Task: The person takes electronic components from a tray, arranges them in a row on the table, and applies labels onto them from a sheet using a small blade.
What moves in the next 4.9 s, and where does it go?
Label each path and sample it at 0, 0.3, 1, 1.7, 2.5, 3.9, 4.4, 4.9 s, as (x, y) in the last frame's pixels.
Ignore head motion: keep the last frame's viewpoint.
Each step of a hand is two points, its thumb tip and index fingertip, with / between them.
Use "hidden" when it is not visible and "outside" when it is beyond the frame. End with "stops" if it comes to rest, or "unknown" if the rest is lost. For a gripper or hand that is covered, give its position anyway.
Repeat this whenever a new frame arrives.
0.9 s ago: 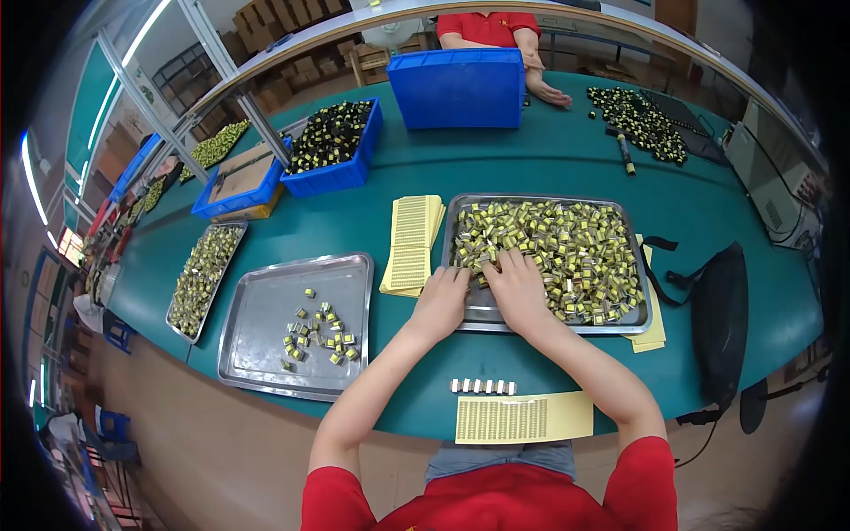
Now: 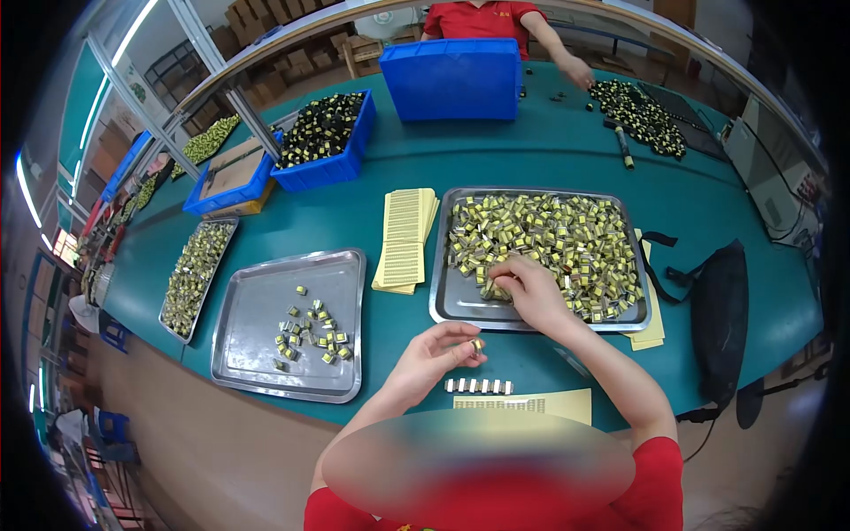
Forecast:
small yellow electronic component: (477, 345) (497, 359) (519, 383) stops
small yellow electronic component: hidden (517, 331) (534, 384) stops
small yellow electronic component: hidden hidden hidden hidden (513, 347) (540, 385) stops
small yellow electronic component: hidden hidden hidden hidden (539, 340) (553, 384) stops
left hand: (472, 347)/(479, 332) (492, 366)/(498, 342) (516, 396)/(524, 367) (489, 330)/(486, 304) (511, 352)/(516, 336) (540, 394)/(546, 375) (529, 381)/(533, 359) (490, 295)/(488, 284)
right hand: (499, 281)/(494, 272) (526, 326)/(515, 322) (534, 395)/(530, 375) (525, 332)/(523, 315) (545, 343)/(533, 324) (559, 393)/(555, 362) (550, 391)/(545, 364) (523, 276)/(520, 262)

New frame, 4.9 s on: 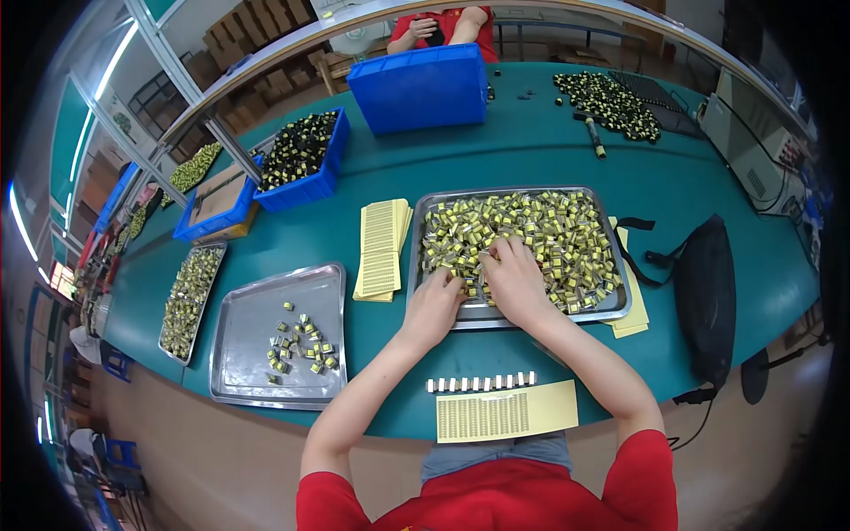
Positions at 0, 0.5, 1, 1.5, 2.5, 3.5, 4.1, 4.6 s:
small yellow electronic component: hidden (483, 323) (522, 352) (540, 364) (543, 376) stops
small yellow electronic component: hidden (501, 302) (550, 360) (564, 364) (554, 374) stops
small yellow electronic component: hidden hidden hidden hidden hidden (539, 340) (535, 349) (561, 357)
small yellow electronic component: hidden hidden hidden hidden hidden (567, 337) (575, 333) (610, 346)
left hand: (463, 296)/(461, 285) (477, 320)/(486, 311) (510, 352)/(522, 345) (541, 374)/(547, 355) (497, 322)/(492, 307) (537, 345)/(542, 327) (533, 357)/(542, 340) (559, 362)/(567, 347)
right hand: (493, 275)/(488, 261) (510, 305)/(507, 296) (556, 367)/(549, 347) (564, 377)/(561, 357) (552, 353)/(550, 321) (569, 346)/(558, 323) (575, 343)/(569, 323) (608, 355)/(610, 332)

